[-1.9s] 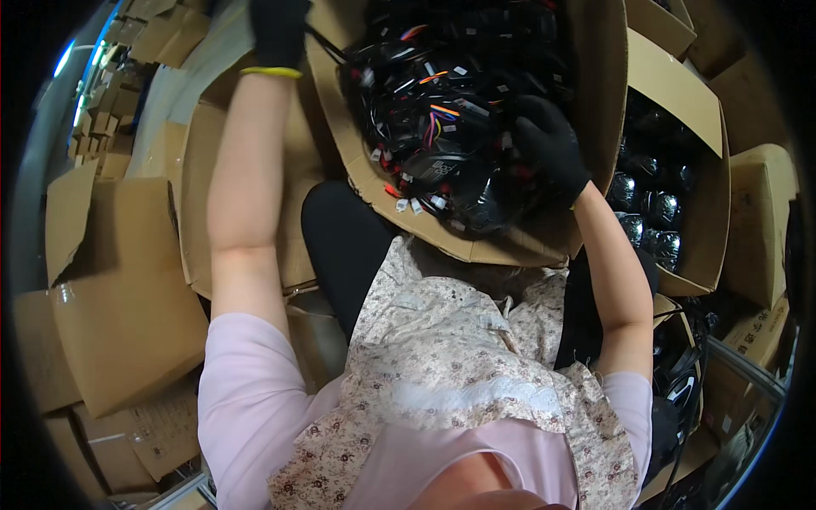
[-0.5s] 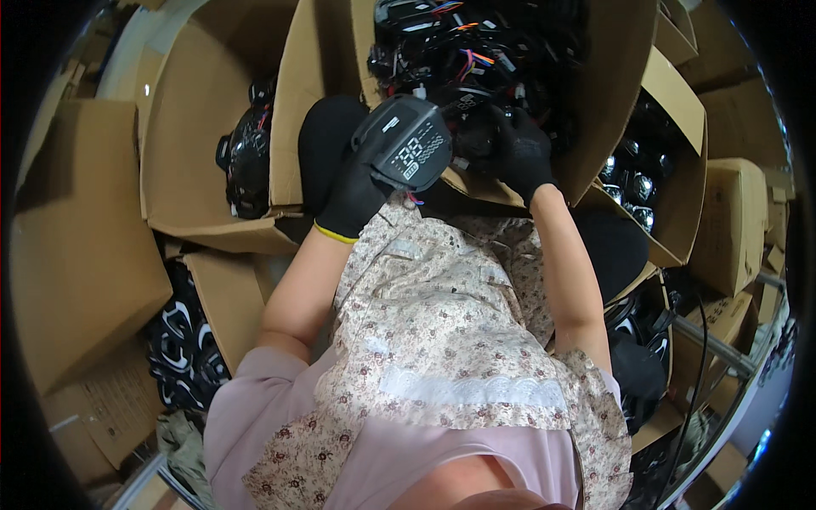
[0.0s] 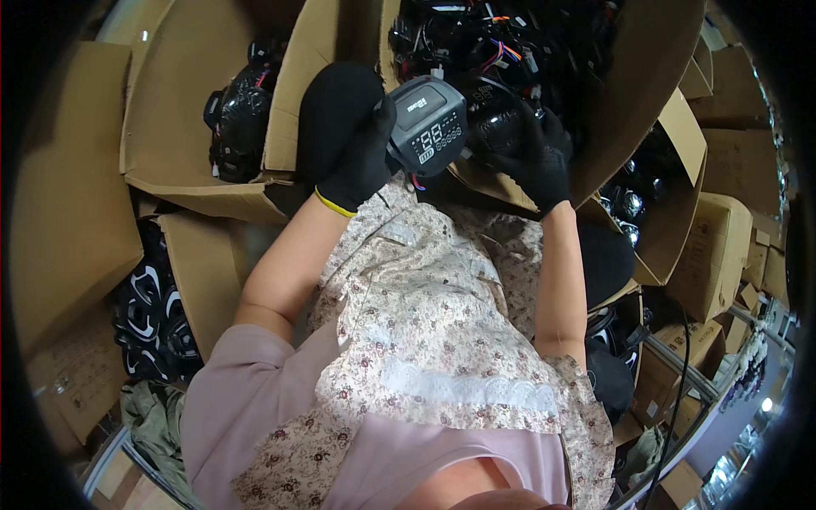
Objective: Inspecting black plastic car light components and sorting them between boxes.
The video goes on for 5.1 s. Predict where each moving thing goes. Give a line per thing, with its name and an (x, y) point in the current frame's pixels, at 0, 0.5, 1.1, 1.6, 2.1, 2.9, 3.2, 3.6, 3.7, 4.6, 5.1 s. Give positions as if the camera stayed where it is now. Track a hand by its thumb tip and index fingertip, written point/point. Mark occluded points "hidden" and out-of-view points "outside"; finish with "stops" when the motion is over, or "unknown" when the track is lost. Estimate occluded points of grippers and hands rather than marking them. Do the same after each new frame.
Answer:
black display unit with wires: (427, 125) (447, 125) (463, 135) (486, 160) (483, 155) (464, 154) (464, 157) (456, 177) (455, 184) (445, 181) (347, 135)
film-wrapped glossy cover: (495, 125) (519, 137) (472, 138) (487, 166) (483, 162) (467, 162) (466, 164) (459, 184) (458, 191) (446, 187) (349, 153)
left hand: (384, 99)/(427, 89) (417, 96)/(450, 93) (468, 153)/(479, 119) (477, 186)/(487, 151) (461, 158)/(453, 125) (471, 163)/(484, 109) (467, 154)/(468, 110) (467, 191)/(477, 134) (466, 196)/(483, 146) (446, 188)/(447, 147) (265, 132)/(291, 88)
right hand: (494, 156)/(522, 103) (505, 161)/(537, 123) (442, 179)/(507, 118) (532, 145)/(519, 121) (520, 151)/(512, 142) (478, 162)/(485, 132) (475, 161)/(482, 133) (462, 191)/(487, 169) (462, 196)/(487, 177) (445, 196)/(480, 146) (484, 187)/(537, 129)

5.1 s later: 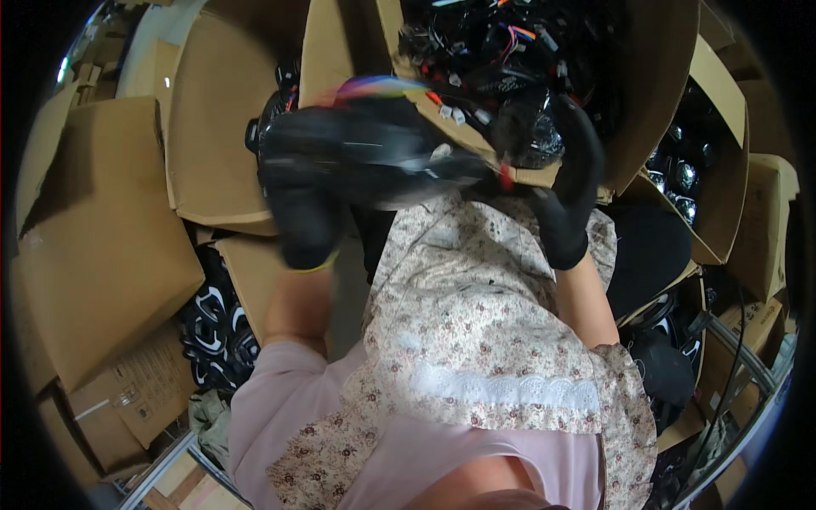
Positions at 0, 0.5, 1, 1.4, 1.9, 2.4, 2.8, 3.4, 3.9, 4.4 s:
black display unit with wires: (363, 153) (172, 141) (191, 80) (186, 44) (196, 66) (253, 112) (276, 134) stops
film-wrapped glossy cover: (366, 171) (172, 147) (191, 80) (186, 44) (196, 66) (253, 112) (276, 134) stops
black display unit with wires: hidden outside outside outside outside outside (527, 32) (435, 81) (451, 91) (509, 108)
left hand: (280, 167)/(297, 120) (128, 167)/(134, 123) (141, 131)/(150, 94) (128, 105)/(135, 66) (148, 114)/(159, 79) (205, 115)/(219, 96) (364, 74)/(347, 26) (389, 72)/(423, 51) (417, 77)/(435, 61) (470, 111)/(483, 84)
right hand: (513, 182)/(558, 110) (377, 54)/(383, 14) outside outside outside outside (575, 42)/(562, 15) (512, 149)/(513, 110) (507, 144)/(497, 112) (508, 161)/(571, 92)

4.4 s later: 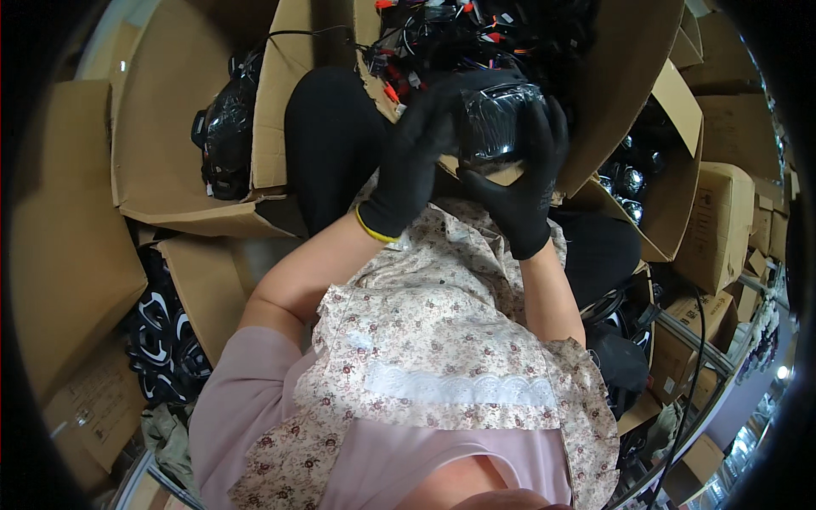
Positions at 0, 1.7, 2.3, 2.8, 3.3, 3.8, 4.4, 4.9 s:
black display unit with wires: (482, 112) (504, 131) (480, 127) (485, 108) (478, 128) (462, 160) (452, 116) (463, 130)
film-wrapped glossy cover: (498, 124) (504, 143) (478, 135) (478, 116) (470, 137) (459, 169) (445, 125) (450, 148)
left hand: (441, 111)/(454, 86) (465, 146)/(468, 113) (478, 146)/(479, 104) (461, 128)/(450, 64) (459, 126)/(464, 95) (452, 163)/(474, 135) (429, 123)/(423, 77) (432, 145)/(423, 105)
right hand: (470, 163)/(542, 102) (555, 139)/(549, 116) (511, 141)/(524, 121) (500, 144)/(519, 115) (476, 129)/(491, 113) (458, 166)/(474, 145) (453, 153)/(486, 104) (453, 154)/(470, 126)

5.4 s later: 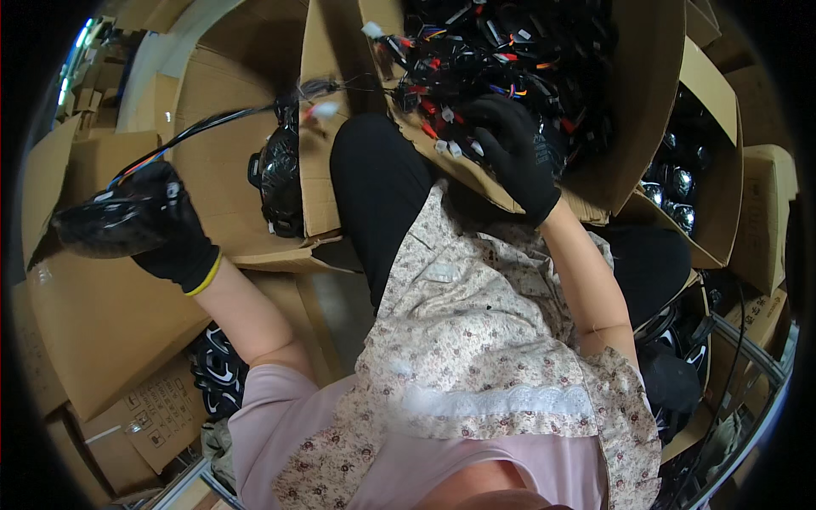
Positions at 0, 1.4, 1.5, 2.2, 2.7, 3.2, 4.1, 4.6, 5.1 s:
black display unit with wires: (117, 219) (322, 171) (332, 179) (335, 171) (353, 187) (349, 171) hidden hidden hidden
film-wrapped glossy cover: (115, 228) (329, 185) (338, 195) (344, 182) (361, 198) (351, 178) hidden hidden hidden
film-wrapped glossy cover: hidden (510, 155) (510, 155) (510, 155) (510, 155) (510, 155) (523, 145) (534, 149) (594, 123)
left hand: (124, 205)/(116, 185) (310, 206)/(284, 145) (316, 211)/(295, 156) (316, 207)/(300, 153) (362, 211)/(332, 158) (311, 184)/(301, 147) (467, 49)/(464, 29) (553, 33)/(529, 7) (400, 75)/(413, 45)
right hand: (477, 132)/(477, 110) (341, 201)/(331, 143) (348, 200)/(334, 154) (355, 209)/(350, 137) (364, 197)/(356, 154) (387, 179)/(388, 131) (527, 181)/(553, 129) (527, 176)/(550, 118) (587, 161)/(608, 108)

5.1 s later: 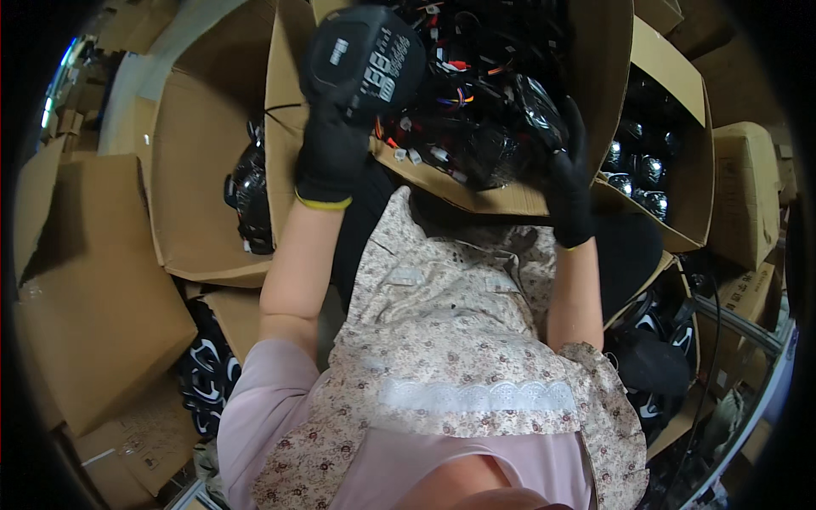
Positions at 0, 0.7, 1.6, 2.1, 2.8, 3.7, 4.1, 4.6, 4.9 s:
black display unit with wires: (365, 64) (454, 124) (428, 158) (431, 178) (432, 170) (433, 141) (422, 168) (415, 167) (403, 141)
film-wrapped glossy cover: (541, 115) (452, 123) (423, 164) (426, 185) (428, 203) (435, 147) (418, 174) (406, 185) (401, 154)
left hand: (351, 90)/(364, 61) (458, 170)/(460, 121) (425, 184)/(420, 132) (430, 194)/(433, 156) (425, 209)/(426, 179) (373, 150)/(381, 112) (426, 181)/(421, 137) (407, 203)/(392, 167) (367, 157)/(359, 132)
right hand: (536, 152)/(558, 101) (423, 184)/(504, 112) (461, 166)/(464, 137) (435, 188)/(439, 162) (430, 208)/(439, 182) (449, 165)/(479, 112) (445, 177)/(442, 154) (421, 202)/(422, 181) (409, 170)/(443, 113)

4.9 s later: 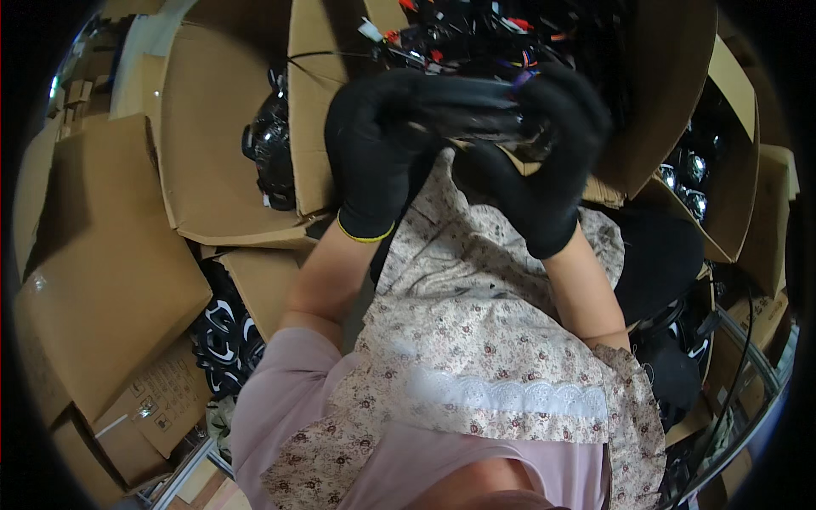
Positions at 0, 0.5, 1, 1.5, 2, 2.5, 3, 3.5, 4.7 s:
black display unit with wires: (469, 106) (445, 99) (454, 142) (449, 154) (463, 178) (470, 187) (467, 209) (410, 182) (235, 130)
film-wrapped glossy cover: (472, 125) (443, 109) (452, 166) (441, 179) (457, 201) (471, 197) (463, 230) (410, 191) (232, 130)
left hand: (421, 119)/(410, 88) (426, 124)/(359, 40) (426, 165)/(417, 135) (442, 179)/(428, 102) (458, 193)/(462, 122) (463, 213)/(472, 158) (451, 250)/(454, 183) (414, 218)/(406, 152) (202, 130)/(222, 116)
right hand: (472, 141)/(530, 83) (480, 154)/(503, 121) (459, 173)/(489, 153) (476, 178)/(506, 164) (465, 213)/(471, 194) (465, 214)/(477, 186) (460, 239)/(465, 220) (437, 223)/(433, 164) (549, 81)/(557, 63)

